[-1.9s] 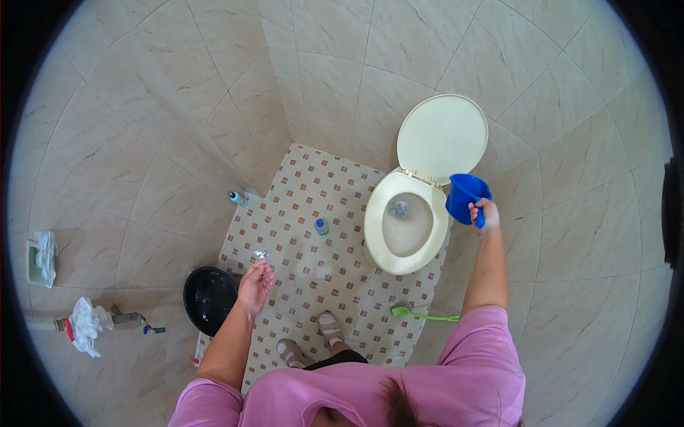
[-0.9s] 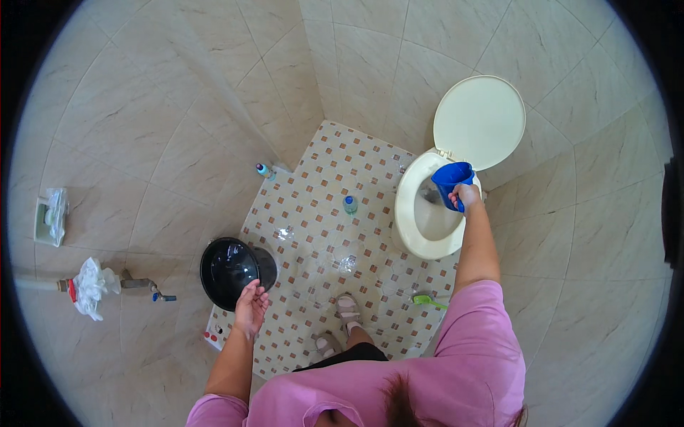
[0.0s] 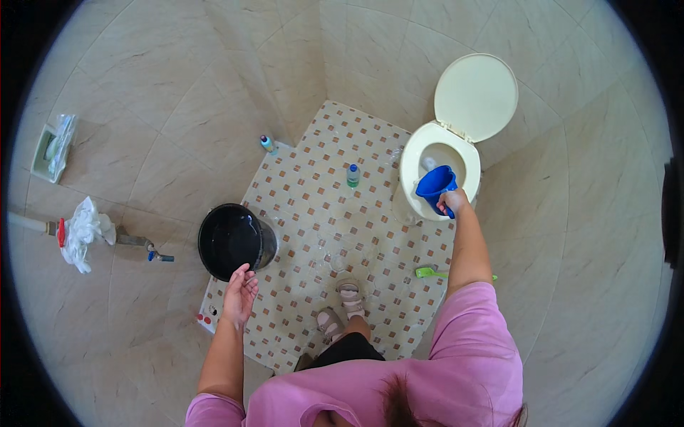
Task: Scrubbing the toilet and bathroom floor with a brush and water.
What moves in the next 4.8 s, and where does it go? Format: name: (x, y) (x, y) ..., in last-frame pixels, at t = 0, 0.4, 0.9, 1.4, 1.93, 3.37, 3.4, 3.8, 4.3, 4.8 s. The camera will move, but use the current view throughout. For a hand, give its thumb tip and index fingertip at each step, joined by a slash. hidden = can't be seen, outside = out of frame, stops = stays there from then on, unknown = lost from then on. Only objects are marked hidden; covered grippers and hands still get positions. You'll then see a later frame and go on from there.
blue plastic water dipper: (437, 187) (464, 210) (505, 181) (476, 129) (226, 239) (453, 194) (460, 198) (493, 190) (525, 154) (510, 133)
left hand: (240, 272)/(245, 265) (257, 267)/(263, 259) (261, 245)/(266, 239) (253, 239)/(258, 233) (235, 325)/(237, 319) (234, 213)/(242, 205) (233, 208)/(242, 200) (234, 189)/(243, 182) (230, 186)/(239, 178) (228, 197)/(236, 188)
right hand: (442, 200)/(441, 201) (467, 224)/(465, 226) (495, 196)/(496, 195) (466, 169)/(472, 160) (264, 249)/(258, 242) (461, 215)/(465, 215) (466, 214)/(470, 215) (496, 201)/(494, 197) (519, 173)/(520, 174) (513, 158)/(513, 159)

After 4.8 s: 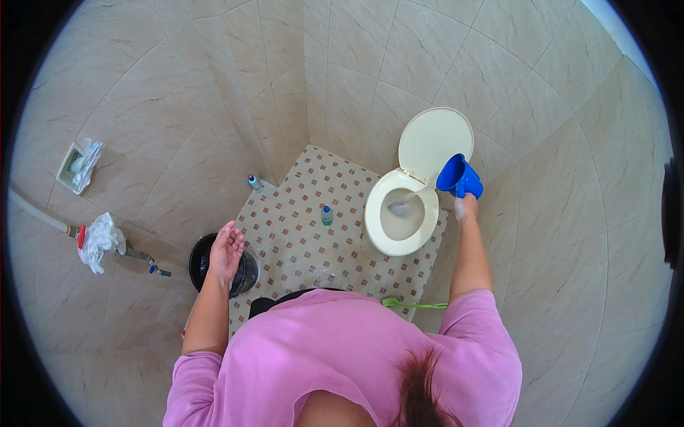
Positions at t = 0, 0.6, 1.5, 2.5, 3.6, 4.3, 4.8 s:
blue plastic water dipper: (458, 177) (463, 169) (222, 270) hidden (233, 284) stops
white toilet lid: (435, 144) (435, 144) (435, 144) (435, 144) (438, 151) (407, 210) (404, 217)
left hand: (226, 228)/(232, 222) (209, 252)/(213, 244) (177, 332)/(179, 326) (331, 126)/(336, 125) (423, 125)/(425, 119) (374, 209)/(380, 210) (379, 238)/(382, 248)
right hand: (459, 199)/(460, 200) (454, 200)/(458, 196) (223, 267)/(227, 252) (422, 266)/(428, 265) (332, 267)/(339, 272) (308, 231)/(311, 234) (315, 200)/(319, 199)

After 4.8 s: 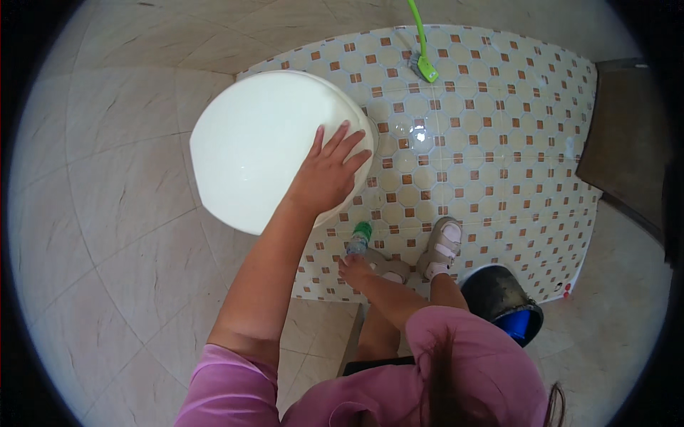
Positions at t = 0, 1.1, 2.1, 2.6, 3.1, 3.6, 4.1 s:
green long-handled scrub brush: (421, 34) (421, 34) outside (527, 153) (532, 202) stops
clear bottle of green detergent: (358, 241) (430, 165) (432, 163) (432, 163) (447, 164) (450, 157) (439, 144)
blue bottle cap: hidden (437, 170) (443, 172) (447, 173) (457, 164) (468, 153) hidden
left hand: (348, 173)/(363, 155) (408, 161)/(415, 150) (402, 135)/(399, 132) (403, 148)/(405, 130) (447, 171)/(443, 160) (463, 161)/(469, 149) (447, 135)/(428, 115)
right hand: (350, 274)/(344, 268) (432, 173)/(437, 162) outside (508, 147)/(512, 137) (447, 176)/(460, 147) (441, 174)/(451, 145) (439, 165)/(454, 140)

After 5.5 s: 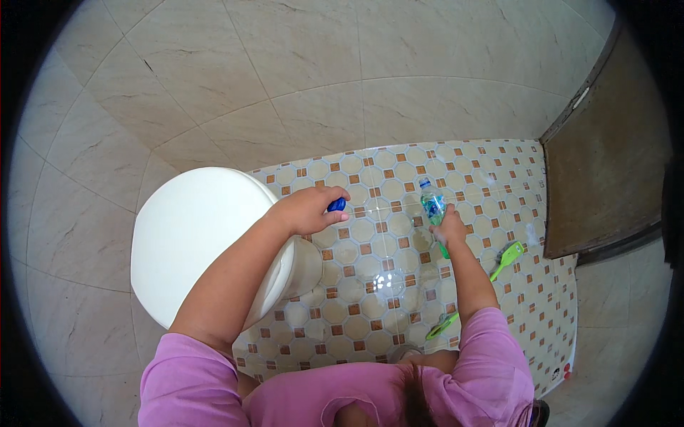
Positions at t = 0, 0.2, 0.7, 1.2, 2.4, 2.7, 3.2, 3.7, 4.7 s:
green long-handled scrub brush: (492, 279) (492, 279) (492, 279) (492, 279) (492, 279) (492, 279) (492, 279) (492, 279) (433, 218)
clear bottle of green detergent: (435, 211) (435, 210) (440, 210) (446, 210) (549, 288) (551, 329) (522, 324) stops
blue bottle cap: (337, 204) (337, 203) (337, 205) (342, 200) (560, 265) (576, 305) (549, 321) (538, 327) (534, 329)
left hand: (347, 217)/(345, 200) (347, 216)/(345, 200) (346, 219)/(345, 200) (345, 215)/(356, 195) (512, 247)/(514, 234) (515, 282)/(523, 268) (500, 310)/(516, 281) (461, 291)/(475, 270) (364, 232)/(371, 212)

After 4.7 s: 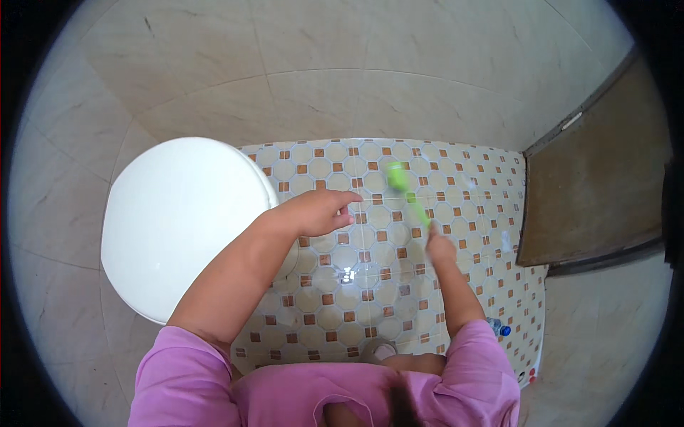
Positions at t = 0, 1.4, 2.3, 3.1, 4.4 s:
green long-handled scrub brush: (421, 213) (449, 185) (403, 285) (466, 290) (446, 289)
left hand: (349, 222)/(357, 202) (329, 223)/(340, 202) (329, 232)/(341, 206) (337, 236)/(353, 213) (366, 268)/(388, 260)
right hand: (429, 235)/(431, 228) (434, 205)/(435, 209) (425, 307)/(430, 309) (461, 312)/(467, 316) (458, 314)/(460, 322)

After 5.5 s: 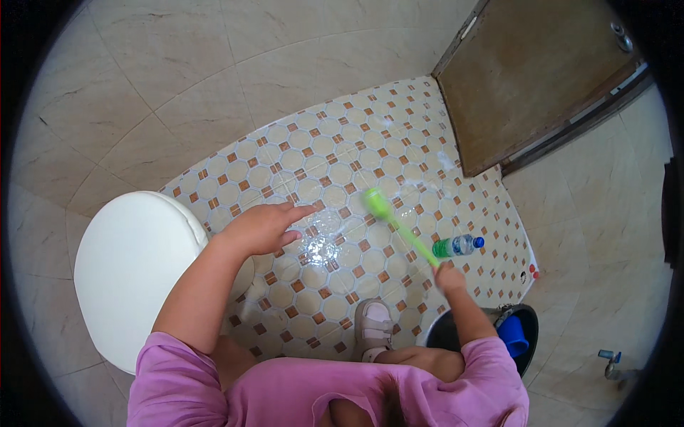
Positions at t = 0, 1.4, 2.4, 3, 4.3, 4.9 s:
green long-handled scrub brush: (414, 239) (338, 217) (359, 133) (287, 180) (322, 220) (411, 203)
left hand: (298, 235)/(314, 209) (290, 235)/(306, 214) (287, 223)/(305, 209) (283, 231)/(300, 212) (278, 233)/(295, 210) (278, 229)/(293, 208)
right hand: (433, 267)/(441, 271) (376, 225)/(388, 231) (358, 155)/(366, 160) (324, 183)/(332, 184) (364, 228)/(373, 228) (410, 233)/(420, 236)

